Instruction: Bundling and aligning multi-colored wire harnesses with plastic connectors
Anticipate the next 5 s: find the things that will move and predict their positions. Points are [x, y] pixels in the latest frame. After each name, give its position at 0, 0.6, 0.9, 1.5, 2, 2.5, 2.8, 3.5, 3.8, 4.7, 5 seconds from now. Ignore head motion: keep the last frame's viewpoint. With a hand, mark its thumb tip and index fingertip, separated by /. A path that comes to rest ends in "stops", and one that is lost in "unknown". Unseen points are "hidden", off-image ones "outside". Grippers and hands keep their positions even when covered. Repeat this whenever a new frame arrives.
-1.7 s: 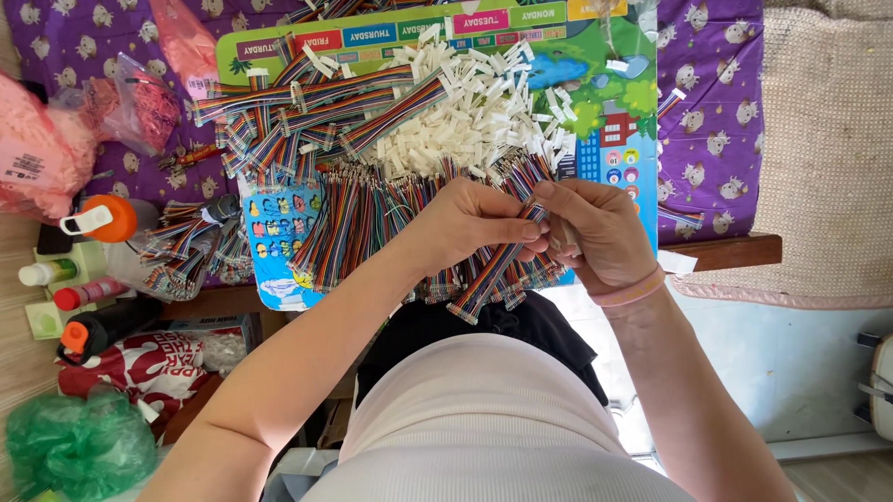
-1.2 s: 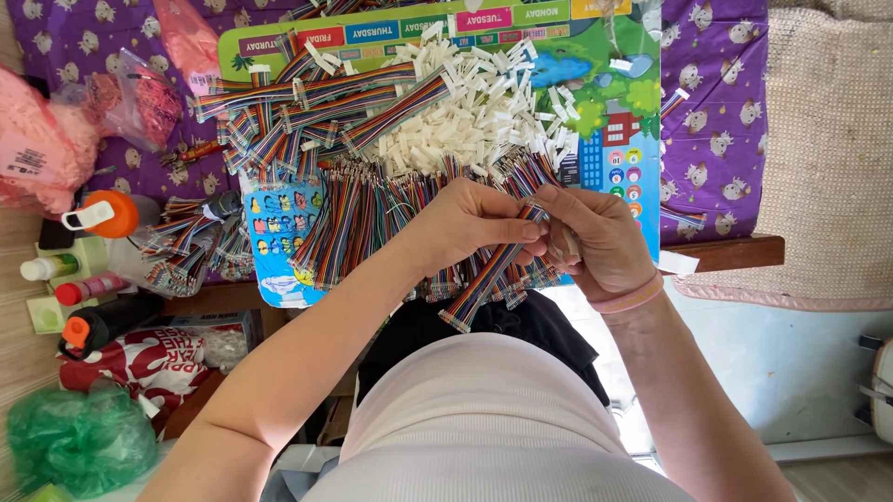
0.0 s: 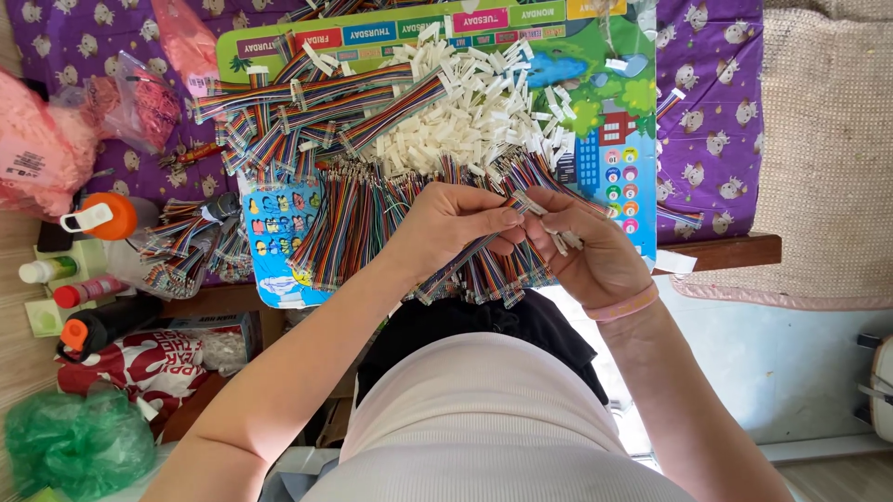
rainbow ribbon wire harness: [470, 251] [463, 262] [462, 273] [453, 265] [449, 262] [449, 259] [446, 262] [444, 263] [446, 267] [435, 246] [445, 241]
white plastic connector: [530, 204] [523, 223] [530, 248] [532, 244] [527, 248] [524, 249] [521, 247] [521, 248] [521, 244] [506, 247] [517, 233]
left hand: [518, 219]/[526, 215] [516, 241]/[524, 235] [523, 271]/[530, 270] [515, 266]/[518, 267] [510, 267]/[512, 267] [508, 266]/[511, 264] [504, 270]/[509, 267] [503, 264]/[510, 262] [506, 267]/[509, 268] [489, 256]/[490, 270] [500, 243]/[494, 263]
right hand: [548, 226]/[531, 196] [540, 244]/[520, 220] [534, 259]/[518, 241] [543, 246]/[523, 234] [540, 251]/[518, 235] [535, 253]/[521, 240] [528, 252]/[516, 241] [528, 254]/[520, 247] [522, 252]/[518, 248] [507, 253]/[503, 249] [515, 243]/[515, 238]

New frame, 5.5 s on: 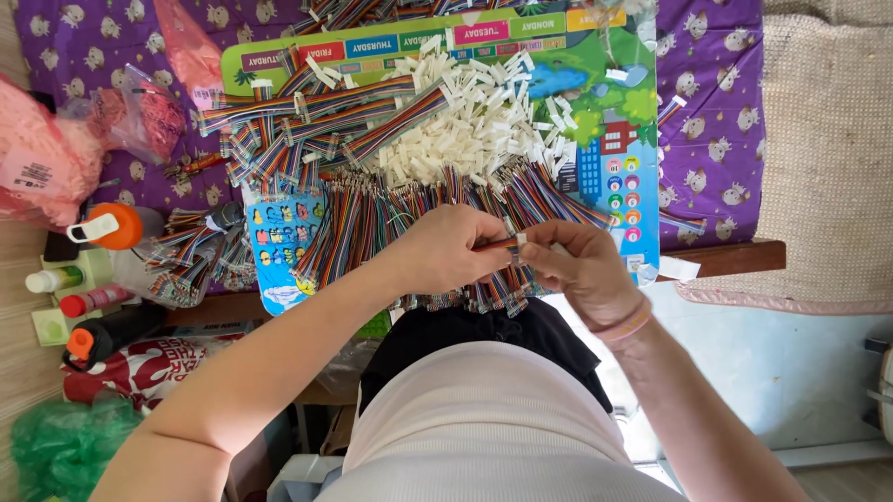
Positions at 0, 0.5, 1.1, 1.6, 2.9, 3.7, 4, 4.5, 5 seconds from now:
rainbow ribbon wire harness: [452, 257] [452, 254] [394, 131] stops
rainbow ribbon wire harness: hidden hidden hidden hidden [549, 221] [547, 173] [525, 172] [495, 241] [492, 276]
white plastic connector: [522, 243] [525, 249] [454, 125] stops
left hand: [508, 251]/[502, 270] [505, 236]/[512, 251] [477, 172]/[485, 158] [508, 227]/[512, 235] [511, 247]/[514, 253] [554, 238]/[563, 234] [551, 224]/[557, 220] [528, 186]/[536, 183] [544, 246]/[549, 250]
right hand: [520, 253]/[516, 248] [529, 249]/[522, 246] [570, 252]/[585, 259] [571, 256]/[587, 252] [585, 251]/[587, 259] [540, 255]/[529, 261] [541, 261]/[536, 269] [551, 244]/[531, 256] [548, 210]/[532, 213]

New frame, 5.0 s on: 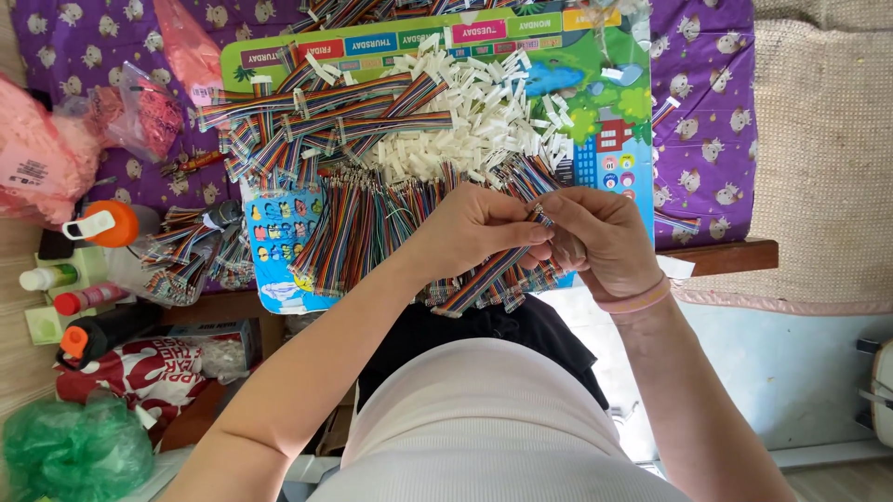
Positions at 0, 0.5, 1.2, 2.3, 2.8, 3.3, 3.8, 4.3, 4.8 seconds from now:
rainbow ribbon wire harness: [493, 266] [494, 264] [492, 260] [472, 260] [473, 275] [461, 275] [456, 268] stops
white plastic connector: hidden hidden hidden [530, 208] [532, 229] [533, 247] stops
left hand: [544, 236]/[549, 240] [540, 232]/[546, 235] [533, 229]/[542, 231] [521, 241]/[526, 246] [524, 261]/[530, 265] [515, 269]/[517, 278] [516, 264]/[519, 269] stops
right hand: [548, 201]/[532, 204] [547, 201]/[537, 205] [546, 200]/[539, 210] [555, 225]/[539, 199] [544, 240]/[526, 216] [541, 258]/[522, 240] stops

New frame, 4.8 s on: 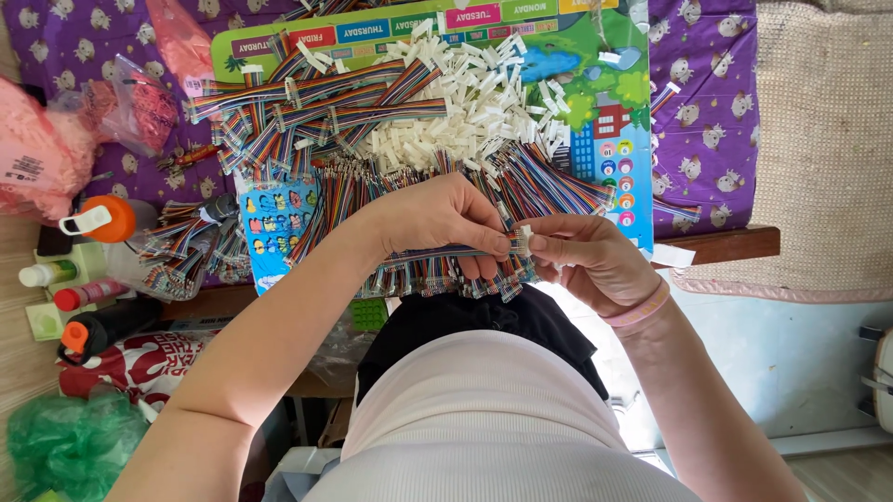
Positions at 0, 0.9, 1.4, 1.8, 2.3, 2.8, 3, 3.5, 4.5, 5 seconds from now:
rainbow ribbon wire harness: [446, 252] [439, 251] [440, 241] [444, 233] [414, 152] [409, 109] stops
rainbow ribbon wire harness: hidden hidden hidden hidden hidden hidden hidden [540, 192] [508, 151] [487, 230]
white plastic connector: [526, 236] [510, 240] [514, 236] [514, 220] [492, 164] [469, 104] stops
left hand: [508, 254]/[511, 255] [503, 255]/[502, 261] [494, 246]/[497, 263] [492, 218]/[488, 239] [473, 148]/[471, 161] [484, 163]/[494, 146] [494, 181]/[500, 172] [541, 211]/[566, 217] [533, 184]/[544, 182] [530, 181]/[540, 181]
right hand: [535, 245]/[519, 226] [510, 249]/[506, 234] [511, 246]/[511, 235] [515, 224]/[508, 217] [571, 198]/[559, 194] [568, 248]/[588, 244] [568, 247]/[586, 245] [580, 226]/[569, 226] [527, 242]/[527, 262] [559, 198]/[538, 218]

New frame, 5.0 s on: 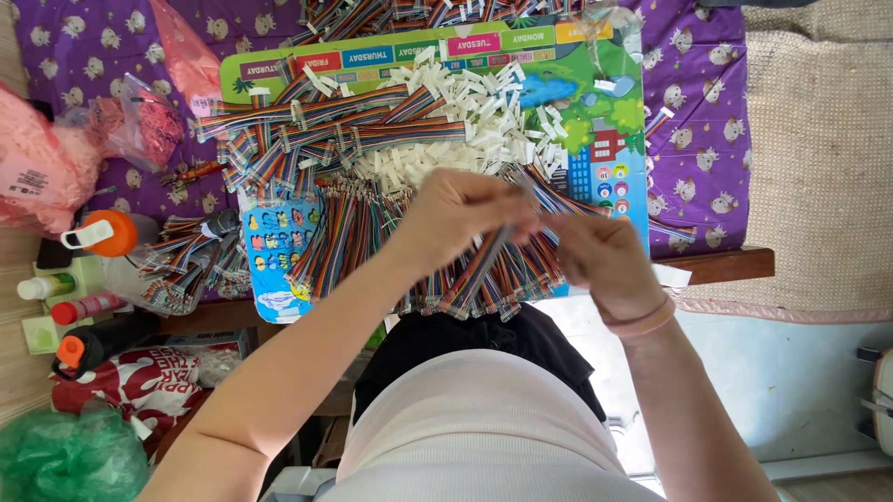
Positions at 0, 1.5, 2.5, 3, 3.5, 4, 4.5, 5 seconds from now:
rainbow ribbon wire harness: [487, 251] [483, 270] [465, 286] [454, 285] [443, 276] stops
left hand: [529, 204]/[538, 204] [524, 236]/[531, 234] [517, 271]/[527, 269] [513, 270]/[521, 270] [502, 279]/[506, 277] stops
right hand: [557, 219]/[536, 239] [538, 208]/[534, 238] [533, 232]/[518, 217] [526, 260]/[509, 232] [531, 261]/[513, 251] [534, 257]/[514, 243] [527, 259]/[514, 246] [520, 261]/[512, 257]

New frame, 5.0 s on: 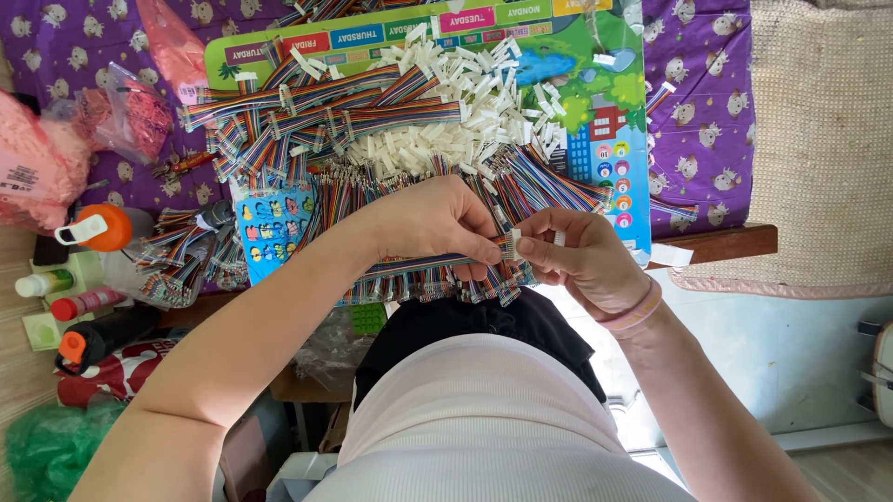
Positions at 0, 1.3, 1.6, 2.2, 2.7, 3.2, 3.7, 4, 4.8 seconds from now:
rainbow ribbon wire harness: [437, 261] [443, 237] [443, 236] [394, 143] stops
rainbow ribbon wire harness: hidden hidden hidden hidden [559, 190] [533, 179] [506, 191] [498, 196] [493, 272]
white plastic connector: [516, 241] [516, 222] [510, 218] [447, 126] stops
left hand: [499, 261]/[504, 258] [504, 234]/[500, 255] [494, 219]/[490, 241] [442, 147]/[445, 121] [538, 208]/[554, 206] [534, 205]/[527, 209] [525, 163]/[534, 168] [501, 141]/[516, 146] [541, 229]/[544, 229]
right hand: [520, 247]/[512, 244] [518, 231]/[512, 238] [514, 223]/[510, 235] [575, 216]/[599, 201] [576, 216]/[583, 234] [538, 248]/[538, 270] [516, 261]/[526, 280] [514, 270]/[526, 287] [532, 193]/[525, 196]

